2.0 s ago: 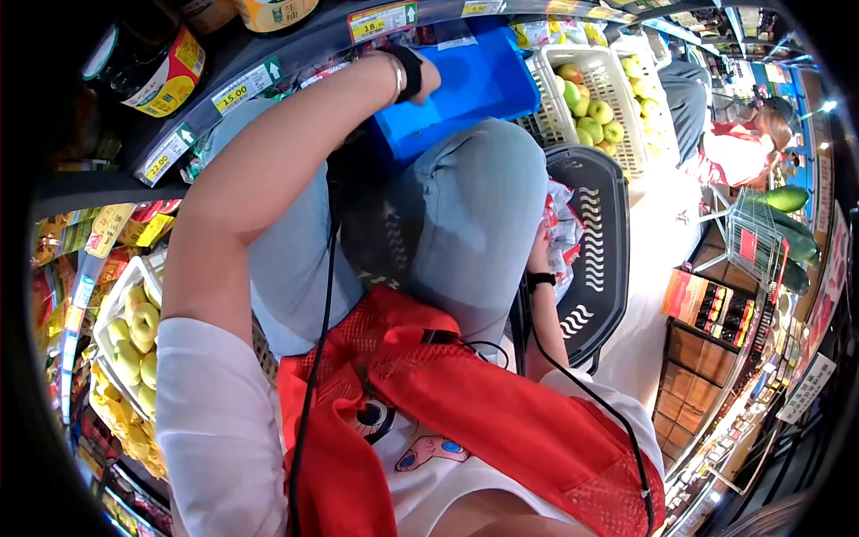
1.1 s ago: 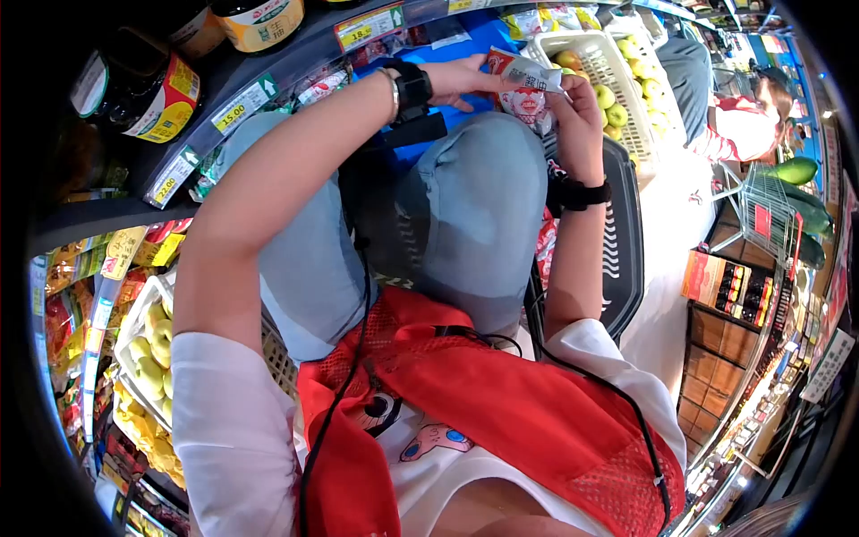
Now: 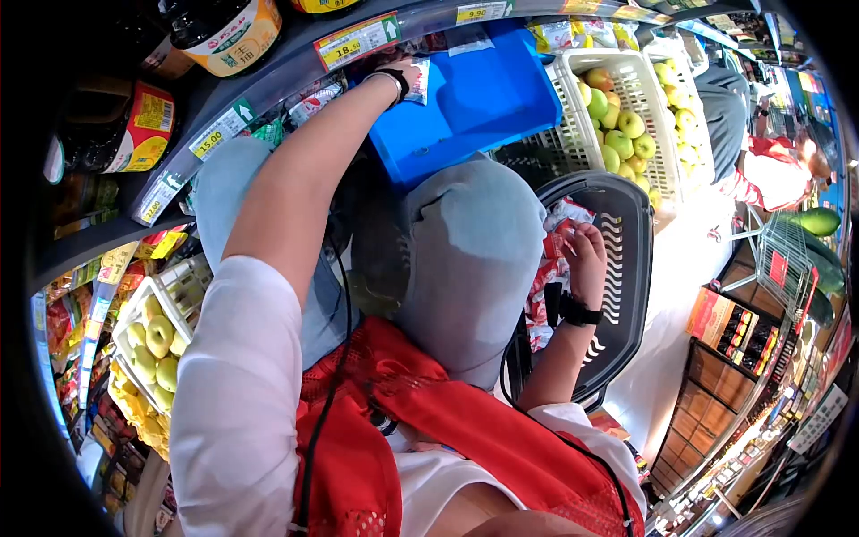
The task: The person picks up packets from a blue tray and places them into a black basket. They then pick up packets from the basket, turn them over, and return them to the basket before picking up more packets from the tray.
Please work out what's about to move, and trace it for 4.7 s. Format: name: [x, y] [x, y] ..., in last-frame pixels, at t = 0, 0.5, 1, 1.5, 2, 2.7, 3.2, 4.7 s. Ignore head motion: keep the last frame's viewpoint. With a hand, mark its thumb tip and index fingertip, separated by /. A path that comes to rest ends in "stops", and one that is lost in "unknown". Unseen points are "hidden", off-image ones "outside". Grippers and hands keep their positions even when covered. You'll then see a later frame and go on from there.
red and white sauce packet: [415, 81] [411, 83] [408, 82] [406, 81] [403, 81] [393, 91] hidden hidden
left hand: [415, 70]/[415, 62] [419, 54]/[411, 43] [410, 52]/[402, 39] [434, 64]/[429, 51] [394, 57]/[383, 45] [399, 41]/[393, 30] [417, 98]/[428, 79] [480, 55]/[474, 67]
right hand: [580, 230]/[579, 225] [557, 228]/[555, 222] [553, 230]/[550, 227] [515, 239]/[523, 233] [508, 232]/[519, 234] [507, 239]/[527, 224] [508, 239]/[523, 228] [574, 169]/[588, 129]

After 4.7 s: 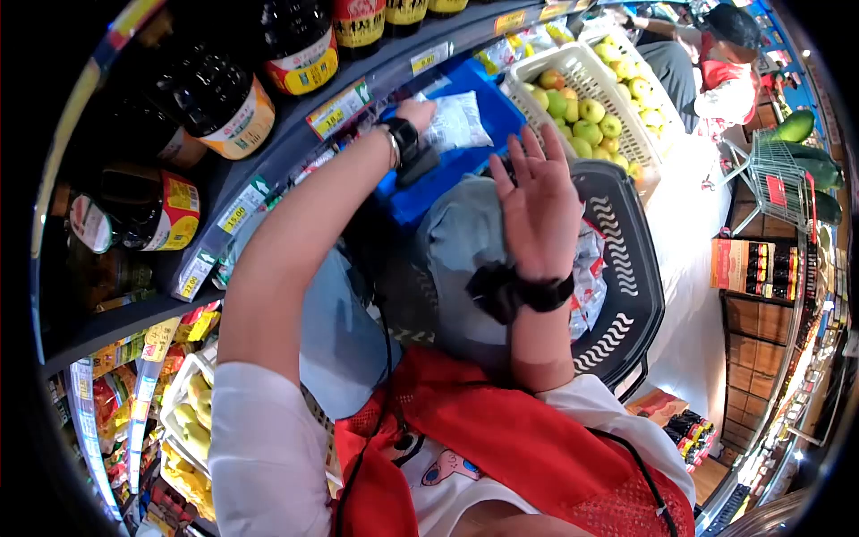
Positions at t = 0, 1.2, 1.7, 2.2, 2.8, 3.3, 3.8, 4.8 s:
red and white sauce packet: [455, 122] [415, 109] [409, 118] [405, 113] [406, 112] [409, 114] [400, 115] [400, 115]
left hand: [440, 95]/[438, 106] [399, 97]/[391, 85] [390, 114]/[385, 98] [408, 128]/[417, 119] [407, 129]/[419, 123] [404, 134]/[408, 130] [458, 164]/[465, 159] [492, 122]/[495, 117]
right hand: [530, 157]/[533, 125] [435, 223]/[415, 210] [602, 169]/[607, 141] [696, 202]/[687, 181] [689, 284]/[677, 292] [609, 205]/[598, 193] [547, 234]/[549, 218] [563, 124]/[564, 110]

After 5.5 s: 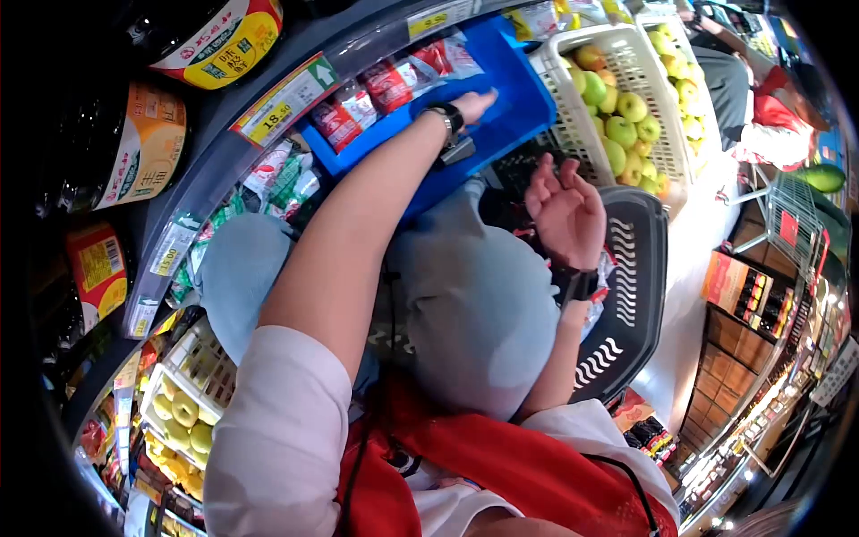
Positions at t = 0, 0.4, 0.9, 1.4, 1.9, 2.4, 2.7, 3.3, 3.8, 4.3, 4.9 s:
red and white sauce packet: [447, 58] [459, 66] [464, 64] [456, 88] [428, 176] stops
red and white sauce packets: hidden hidden hidden hidden hidden [574, 345] [321, 406] [380, 183] [370, 186] [365, 197] [365, 197]
left hand: [497, 86]/[490, 82] [445, 84]/[449, 64] [461, 81]/[471, 54] [577, 163]/[582, 152] [308, 157]/[373, 124] [456, 204]/[495, 120] [454, 171]/[458, 132] [384, 126]/[374, 104] [364, 123]/[360, 112] [385, 128]/[387, 109] [407, 115]/[408, 102]
right hand: [579, 176]/[575, 160] [581, 171]/[575, 156] [582, 170]/[574, 154] [595, 263]/[611, 249] [545, 287]/[552, 279] [667, 208]/[644, 185] [577, 123]/[550, 95] [613, 298]/[609, 279] [553, 282]/[550, 271] [544, 287]/[543, 278] [517, 290]/[513, 279]

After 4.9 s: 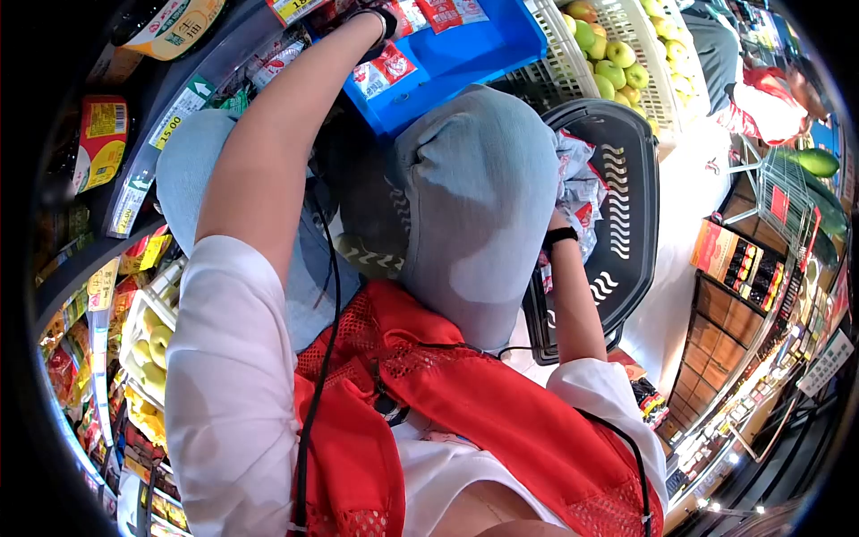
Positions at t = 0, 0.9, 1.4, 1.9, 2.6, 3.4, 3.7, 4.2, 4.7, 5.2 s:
red and white sauce packet: hidden outside [458, 26] [431, 40] [439, 56] [425, 37] [422, 40] [422, 40] [422, 40] [438, 43]
left hand: [409, 34]/[410, 26] outside/[545, 22] [480, 13]/[458, 19] [474, 53]/[462, 49] [430, 40]/[418, 34] [424, 32]/[419, 28] [410, 32]/[401, 29] [381, 24]/[381, 23] [386, 20]/[381, 19] [413, 20]/[408, 19]
right hand: [512, 205]/[507, 195] [545, 64]/[540, 38] [381, 220]/[361, 190] [391, 217]/[367, 192] [395, 213]/[371, 197] [401, 216]/[372, 201] stops

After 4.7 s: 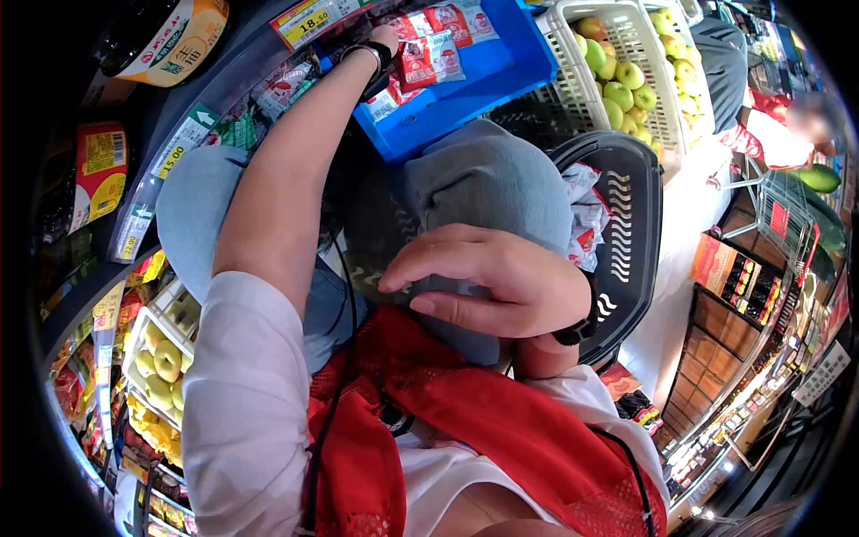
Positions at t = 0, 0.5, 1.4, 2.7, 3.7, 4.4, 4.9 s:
blue plastic tray: [440, 77] [440, 77] [440, 77] [440, 77] [428, 61] stops
red and white sauce packet: [429, 60] [450, 65] [441, 66] hidden [426, 71] stops
red and white sauce packet: hidden hidden hidden [654, 123] [474, 46] [476, 48] [477, 55]
left hand: [396, 36]/[391, 35] [424, 40]/[419, 38] [437, 82]/[450, 55] [431, 95]/[423, 84] [432, 145]/[428, 130] [417, 152]/[407, 140] [398, 154]/[396, 142]
right hand: [426, 304]/[397, 285] [428, 307]/[398, 288] [502, 305]/[468, 293] [682, 110]/[685, 112] [474, 61]/[466, 45] [467, 71]/[469, 70] [537, 89]/[511, 73]

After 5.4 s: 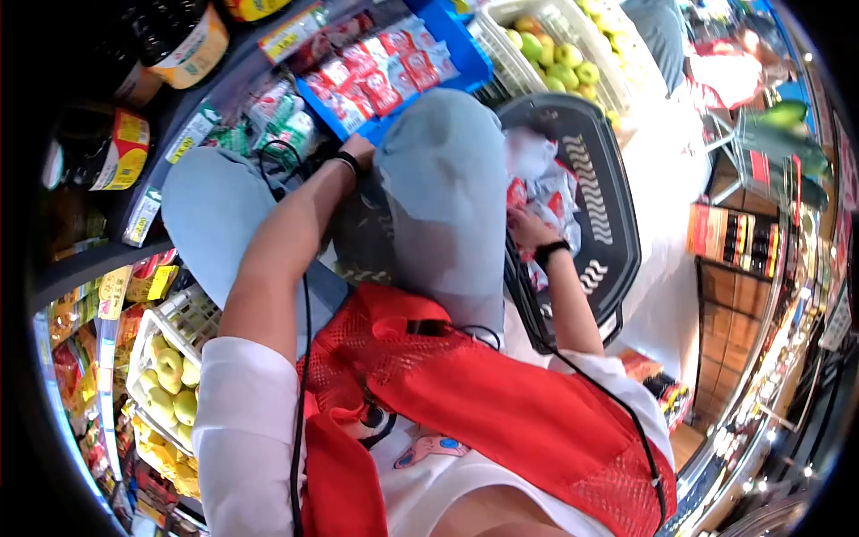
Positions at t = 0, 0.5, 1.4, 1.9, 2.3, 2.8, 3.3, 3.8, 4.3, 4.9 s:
red and white sauce packet: hidden hidden [452, 46] [371, 90] [372, 110] [369, 112] [361, 115] [361, 115] hidden hidden
red and white sauce packet: hidden hidden hidden hidden hidden hidden hidden hidden [573, 82] [377, 63]
left hand: [370, 156]/[367, 156] [378, 146]/[384, 139] [424, 55]/[425, 51] [365, 89]/[361, 82] [363, 118]/[365, 118] [363, 124]/[362, 127] [355, 141]/[345, 144] [360, 127]/[354, 120] [418, 68]/[434, 61] [360, 52]/[368, 40]
right hand: [510, 223]/[511, 204] [494, 218]/[497, 206] [479, 18]/[464, 20] [378, 86]/[383, 94] [390, 102]/[395, 93] [526, 133]/[527, 134] [508, 196]/[512, 185] [489, 150]/[497, 149] [583, 88]/[589, 85] [397, 31]/[384, 32]

